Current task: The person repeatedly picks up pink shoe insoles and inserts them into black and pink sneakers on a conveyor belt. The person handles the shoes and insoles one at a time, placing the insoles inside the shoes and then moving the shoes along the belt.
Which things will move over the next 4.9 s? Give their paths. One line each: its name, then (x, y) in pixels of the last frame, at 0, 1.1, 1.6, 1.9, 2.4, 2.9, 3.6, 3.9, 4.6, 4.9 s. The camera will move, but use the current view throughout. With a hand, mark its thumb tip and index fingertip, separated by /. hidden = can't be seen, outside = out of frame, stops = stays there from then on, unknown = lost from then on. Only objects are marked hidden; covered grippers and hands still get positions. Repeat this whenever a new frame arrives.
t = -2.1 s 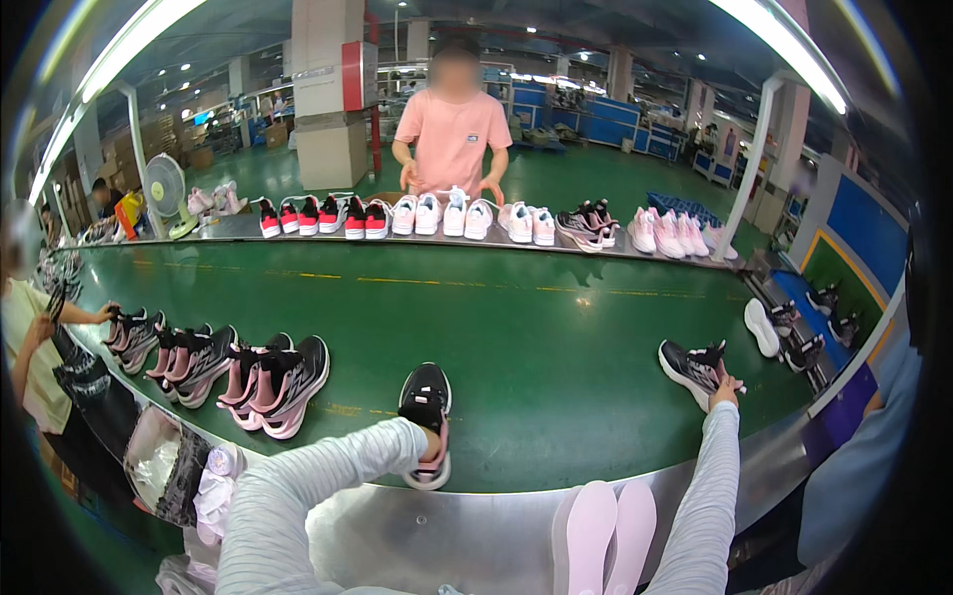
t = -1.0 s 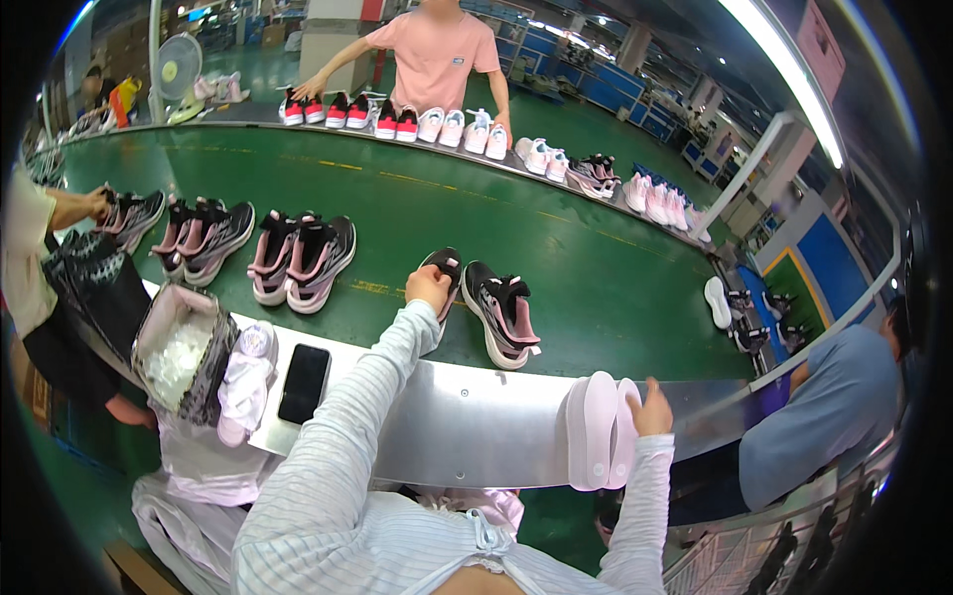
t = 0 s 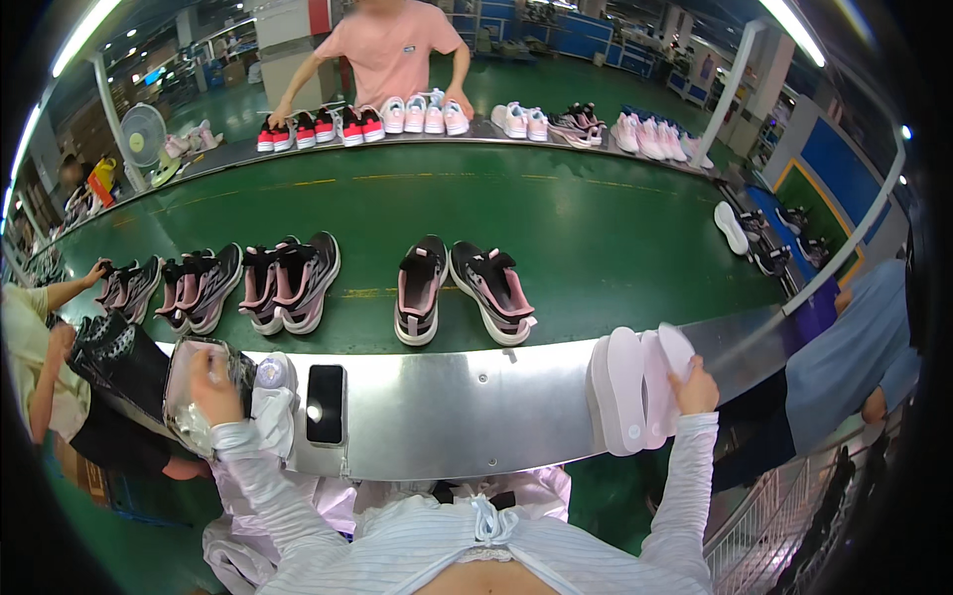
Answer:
black and pink sneaker: (491, 292) (480, 292) (478, 292) (477, 293) (470, 294) (452, 291) (428, 287) (421, 286) (396, 286) (396, 286)
left hand: (222, 361)/(211, 349) (479, 271)/(477, 266) (475, 274)/(472, 270) (473, 268)/(470, 260) (480, 307)/(478, 306) (461, 306)/(458, 310) (425, 258)/(421, 258) (416, 253)/(415, 247) (275, 301)/(267, 304) (183, 406)/(172, 398)
right hand: (670, 377)/(695, 357) (475, 290)/(486, 287) (462, 296)/(473, 279) (472, 301)/(473, 297) (541, 420)/(538, 421) (530, 425)/(527, 424) (533, 423)/(530, 421) (532, 425)/(530, 423) (532, 426)/(531, 423) (517, 426)/(516, 423)

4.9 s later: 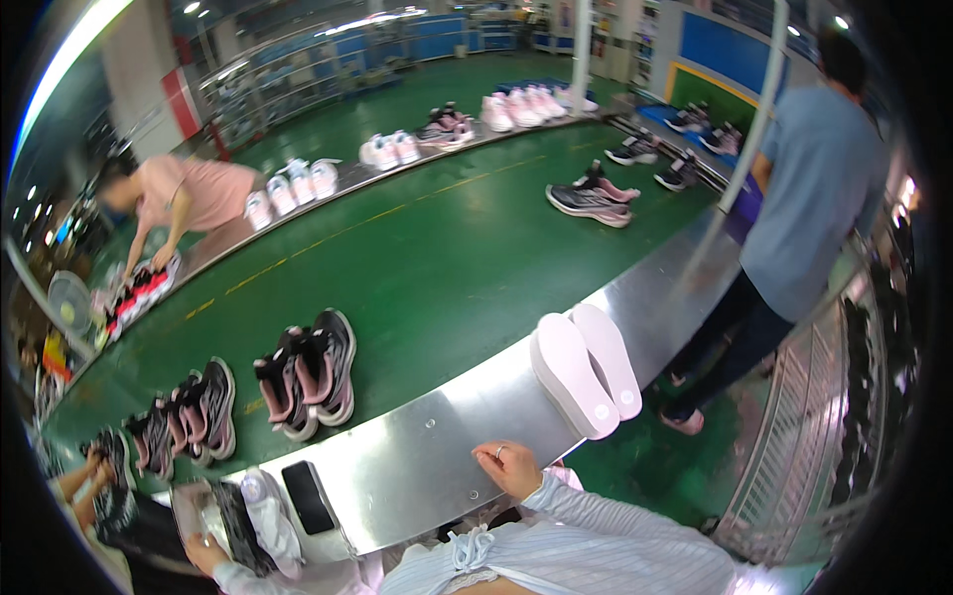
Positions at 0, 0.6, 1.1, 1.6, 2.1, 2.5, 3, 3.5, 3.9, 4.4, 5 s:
black and pink sneaker: (591, 199) (591, 199) (600, 207) (418, 328) (427, 329) (428, 334) (396, 314) (395, 317) (394, 320) (399, 344) (394, 349)
black and pink sneaker: hidden hidden hidden hidden hidden (654, 212) (654, 212) (654, 212) (654, 212) (654, 212) (602, 201)
pink insole: (575, 375) (575, 375) (575, 375) (575, 375) (584, 364) (458, 331) hidden hidden hidden hidden hidden
left hand: (204, 540)/(192, 536) (329, 408)/(312, 393) (308, 396)/(305, 387) (454, 358)/(433, 348) (426, 343)/(403, 328) (413, 292)/(407, 305) (390, 318)/(395, 306) (384, 323)/(387, 306) (378, 322)/(382, 307) (399, 344)/(397, 341) (392, 339)/(400, 351)
right hand: (487, 455)/(486, 452) (587, 196)/(589, 187) (601, 211)/(605, 203) (570, 331)/(540, 269) (583, 398)/(598, 351) (497, 352)/(498, 342) (398, 327)/(402, 323) (391, 339)/(395, 334) (383, 345)/(386, 341) (485, 299)/(480, 286) (604, 194)/(607, 182)

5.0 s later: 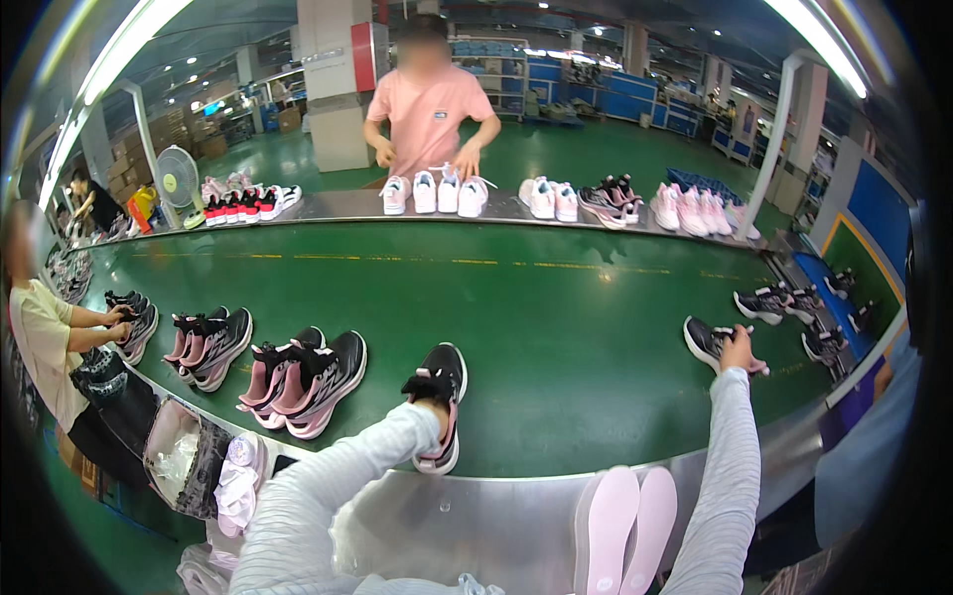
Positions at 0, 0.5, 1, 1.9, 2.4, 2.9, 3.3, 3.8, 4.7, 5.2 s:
black and pink sneaker: (439, 402) (433, 403) (427, 389) (381, 385) stops
black and pink sneaker: (719, 347) (679, 362) (480, 406) (482, 397) (477, 400) (473, 404) (466, 394) (460, 393) (447, 388) (451, 400)
pink insole: (652, 528) (652, 528) (652, 528) (666, 513) (595, 449) (477, 414) hidden hidden hidden hidden
left hand: (443, 390)/(446, 404) (414, 424)/(418, 415) (413, 347)/(424, 352) (178, 444)/(173, 447) (455, 410)/(432, 369) (465, 372)/(458, 368) (461, 373)/(448, 376) (459, 376)/(451, 373) (423, 378)/(429, 367) (387, 374)/(428, 364)
right hand: (724, 338)/(733, 326) (682, 365)/(685, 358) (463, 454)/(457, 424) (651, 523)/(695, 484) (613, 482)/(614, 472) (468, 410)/(480, 409) (453, 389)/(466, 389) (453, 393)/(462, 391) (500, 545)/(502, 542) (512, 543)/(514, 540)

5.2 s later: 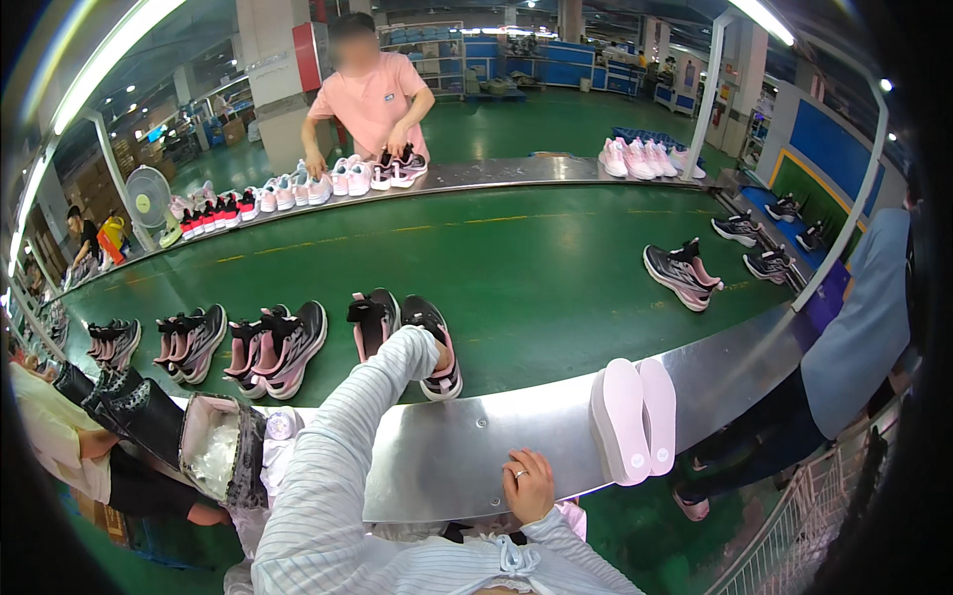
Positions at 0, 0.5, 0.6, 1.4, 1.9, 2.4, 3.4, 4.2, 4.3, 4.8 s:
black and pink sneaker: (432, 347) (419, 340) (413, 342) (392, 343) stops
black and pink sneaker: (681, 275) (681, 275) (681, 275) (665, 271) (534, 321) (486, 340) (491, 339) (480, 319) (492, 313) (482, 340)
pink insole: (625, 419) (625, 419) (625, 419) (625, 419) (625, 419) (622, 395) (497, 337) hidden hidden hidden
left hand: (371, 329)/(406, 315) (369, 320)/(389, 317) (371, 305)/(387, 310) (347, 339)/(348, 343) (537, 377)/(523, 335) (484, 368)/(476, 350) (486, 320)/(481, 306) (471, 318)/(475, 308) (478, 310)/(481, 303) (486, 329)/(480, 333)
right hand: (510, 470)/(512, 467) (530, 477)/(527, 471) (566, 474)/(563, 468) (672, 291)/(687, 276) (557, 340)/(540, 308) (608, 434)/(628, 394) (505, 350)/(512, 345) (469, 337)/(475, 339) (472, 337)/(475, 341) (550, 449)/(546, 440)

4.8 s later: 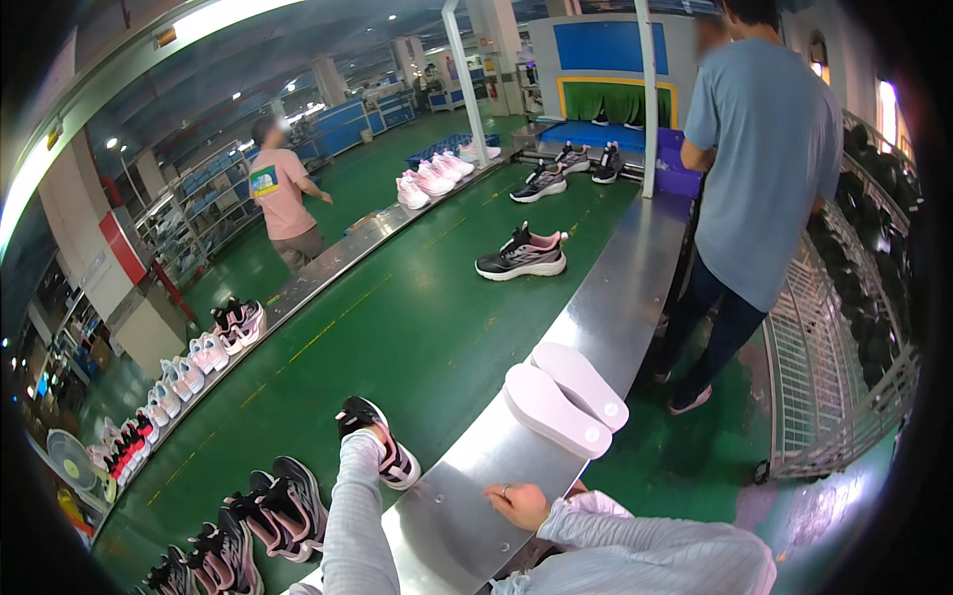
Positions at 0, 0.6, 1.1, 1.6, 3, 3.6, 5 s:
black and pink sneaker: (378, 442) (360, 456) (355, 456) (352, 457) (304, 487) stops
black and pink sneaker: (521, 256) (521, 256) (523, 257) (392, 426) (382, 436) (387, 437) (366, 441)
pink insole: (581, 384) (581, 384) (581, 384) hidden (589, 335) (411, 417) (442, 466)
left hand: (377, 429)/(376, 435) (390, 460)/(385, 467) (385, 491)/(374, 484) (314, 455)/(326, 448) outside (367, 424)/(350, 419) (430, 476)/(436, 478)
right hand: (493, 498)/(486, 491) (544, 245)/(536, 250) (546, 259)/(545, 246) (397, 428)/(384, 425) (596, 355)/(600, 311) (418, 414)/(421, 418) (474, 496)/(469, 440)

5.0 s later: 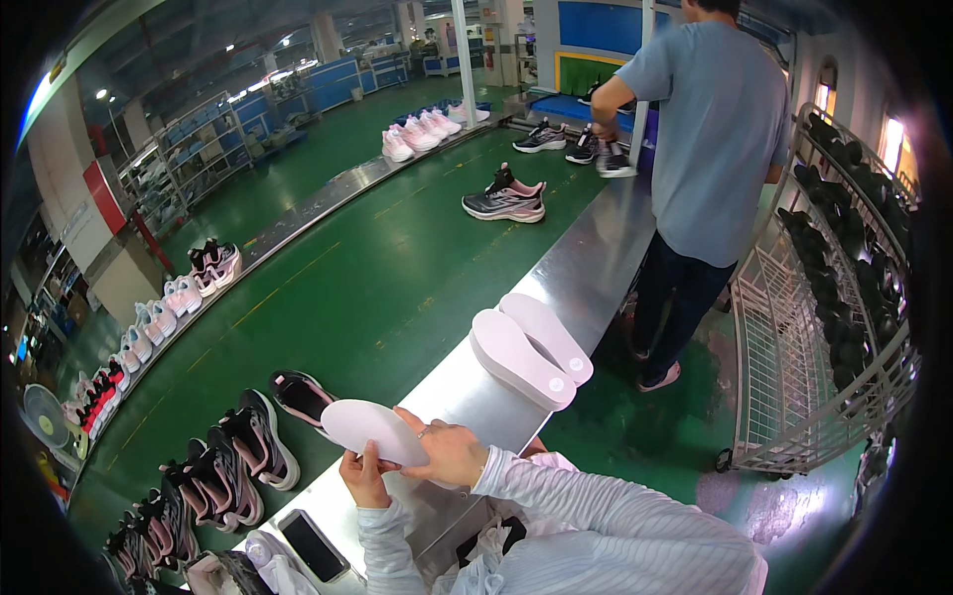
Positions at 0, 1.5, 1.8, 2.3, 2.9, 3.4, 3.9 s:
black and pink sneaker: (305, 400) (291, 402) (290, 406) (296, 403) (307, 419) (286, 439) (295, 442)
left hand: (368, 442)/(375, 445) (273, 411)/(278, 415) (273, 414)/(277, 415) (274, 404)/(278, 401) (304, 434)/(301, 435) (291, 466)/(294, 467) (290, 456)/(290, 457)
right hand: (411, 468)/(409, 408) (289, 417)/(295, 414) (293, 420)/(298, 417) (294, 423)/(299, 421) (465, 451)/(462, 440) (469, 447)/(465, 424) (480, 436)/(472, 405)

